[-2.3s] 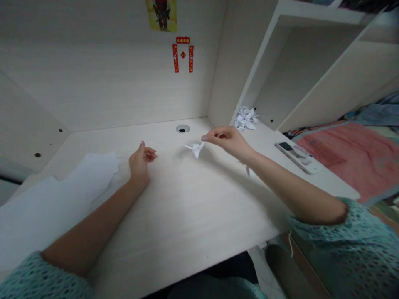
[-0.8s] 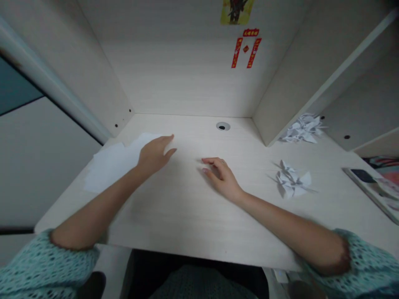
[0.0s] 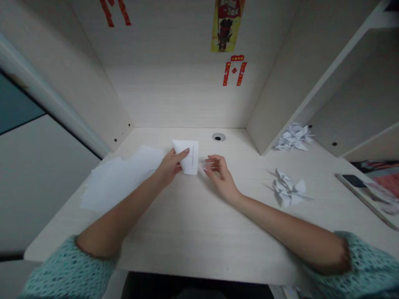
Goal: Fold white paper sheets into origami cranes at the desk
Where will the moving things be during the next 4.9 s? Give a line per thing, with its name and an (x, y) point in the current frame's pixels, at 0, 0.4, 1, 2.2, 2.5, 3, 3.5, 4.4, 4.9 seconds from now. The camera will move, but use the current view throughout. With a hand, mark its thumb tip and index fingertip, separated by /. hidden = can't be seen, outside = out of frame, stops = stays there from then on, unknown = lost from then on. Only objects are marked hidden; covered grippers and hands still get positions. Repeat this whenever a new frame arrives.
white square paper sheet: (187, 156) (194, 155) (197, 156) (199, 162) (200, 162) (200, 163) (201, 163) (197, 168) (203, 152)
left hand: (188, 149)/(189, 147) (187, 148)/(192, 149) (197, 159)/(193, 151) (196, 159)/(194, 152) (196, 160)/(194, 153) (196, 160)/(195, 154) (197, 161)/(197, 155) (199, 160)/(199, 162) (197, 146)/(199, 149)
right hand: (205, 169)/(208, 158) (196, 176)/(200, 152) (207, 160)/(205, 162) (207, 162)/(204, 155) (207, 163)/(204, 153) (207, 164)/(202, 154) (207, 163)/(202, 155) (205, 165)/(199, 157) (199, 151)/(198, 154)

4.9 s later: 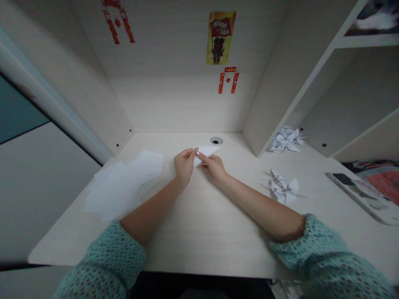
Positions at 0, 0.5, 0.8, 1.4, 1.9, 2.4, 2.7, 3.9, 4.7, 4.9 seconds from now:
white square paper sheet: (203, 154) (193, 152) (195, 154) (205, 146) (203, 147) (205, 145) (205, 145) (193, 146) (198, 147) (197, 147)
left hand: (197, 149)/(198, 152) (189, 146)/(190, 151) (191, 148)/(191, 152) (204, 156)/(203, 150) (202, 155)/(203, 157) (193, 151)/(194, 152) (185, 146)/(192, 149) (193, 152)/(192, 156) (198, 154)/(197, 156) (197, 153)/(196, 157)
right hand: (199, 153)/(198, 156) (195, 155)/(197, 163) (196, 159)/(198, 165) (205, 151)/(205, 160) (202, 155)/(203, 160) (206, 150)/(206, 158) (206, 150)/(207, 158) (217, 143)/(215, 148) (204, 150)/(203, 157) (206, 149)/(205, 154)

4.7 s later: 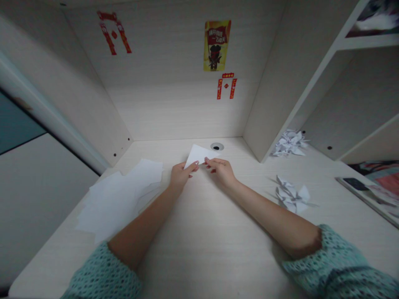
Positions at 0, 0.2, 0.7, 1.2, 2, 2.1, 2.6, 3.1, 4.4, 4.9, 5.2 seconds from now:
white square paper sheet: (199, 154) (197, 155) (194, 153) (199, 158) (209, 154) (210, 154) (207, 154) (199, 161) (196, 160) (193, 159) (189, 158)
left hand: (198, 162)/(197, 164) (197, 161)/(196, 165) (194, 161)/(194, 163) (200, 167)/(199, 167) (200, 167)/(199, 168) (199, 166)/(199, 167) (194, 159)/(199, 165) (192, 160)/(195, 161) (186, 158)/(186, 158) (180, 158)/(183, 158) (176, 157)/(178, 158)
right hand: (205, 158)/(204, 165) (207, 157)/(206, 162) (213, 155)/(208, 159) (202, 164)/(205, 172) (212, 158)/(212, 167) (214, 158)/(213, 166) (213, 157)/(211, 166) (205, 161)/(209, 155) (205, 164)/(205, 162) (204, 164)/(203, 160) (199, 173)/(200, 158)

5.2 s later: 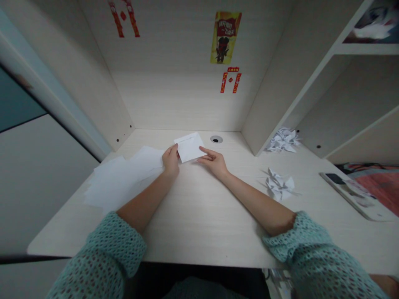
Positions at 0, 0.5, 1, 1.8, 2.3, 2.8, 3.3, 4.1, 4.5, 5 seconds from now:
white square paper sheet: (190, 147) (193, 144) (193, 146) (194, 147) (195, 147) (196, 147) (196, 148) (199, 150) (198, 150) (197, 153)
left hand: (178, 145)/(179, 147) (180, 147)/(180, 150) (192, 150)/(184, 141) (191, 147)/(186, 140) (192, 147)/(189, 141) (192, 148)/(189, 143) (193, 148)/(190, 143) (195, 150)/(193, 143) stops
right hand: (198, 161)/(199, 148) (203, 154)/(202, 152) (205, 151)/(202, 154) (205, 151)/(205, 156) (205, 150)/(206, 152) (205, 151)/(205, 150) (206, 151)/(207, 148) (206, 151)/(205, 144) (206, 151)/(204, 145) (203, 153)/(201, 147)

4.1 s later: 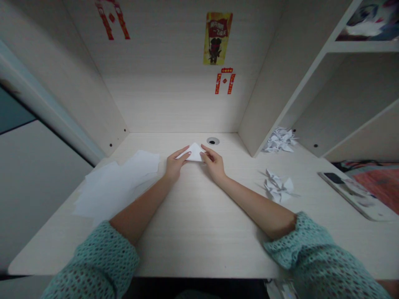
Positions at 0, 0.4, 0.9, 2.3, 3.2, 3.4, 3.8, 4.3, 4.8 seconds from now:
left hand: (191, 153)/(188, 146) (191, 154)/(189, 148) (192, 154)/(189, 148) (192, 154)/(191, 150) (190, 151)/(187, 147) (188, 150)/(184, 146) (188, 150)/(185, 146) (198, 156)/(197, 156) (198, 157)/(197, 159)
right hand: (202, 154)/(201, 146) (202, 154)/(200, 148) (199, 156)/(197, 150) (201, 156)/(199, 150) (195, 157)/(201, 165) (195, 158)/(198, 165) (195, 157)/(199, 165) (200, 155)/(199, 160) (208, 146)/(209, 154)

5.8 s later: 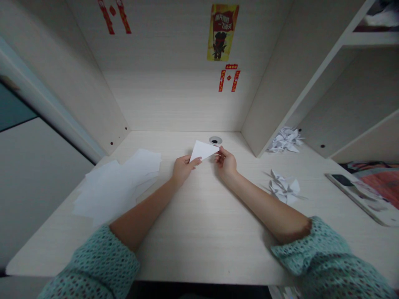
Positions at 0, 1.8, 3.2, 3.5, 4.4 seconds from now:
white square paper sheet: (202, 150) (196, 156) (199, 150) (198, 153) (197, 158)
left hand: (202, 159)/(201, 159) (181, 144)/(181, 144) (192, 150)/(193, 155) stops
right hand: (222, 145)/(218, 147) (192, 166)/(193, 171) (197, 160)/(195, 159) unknown

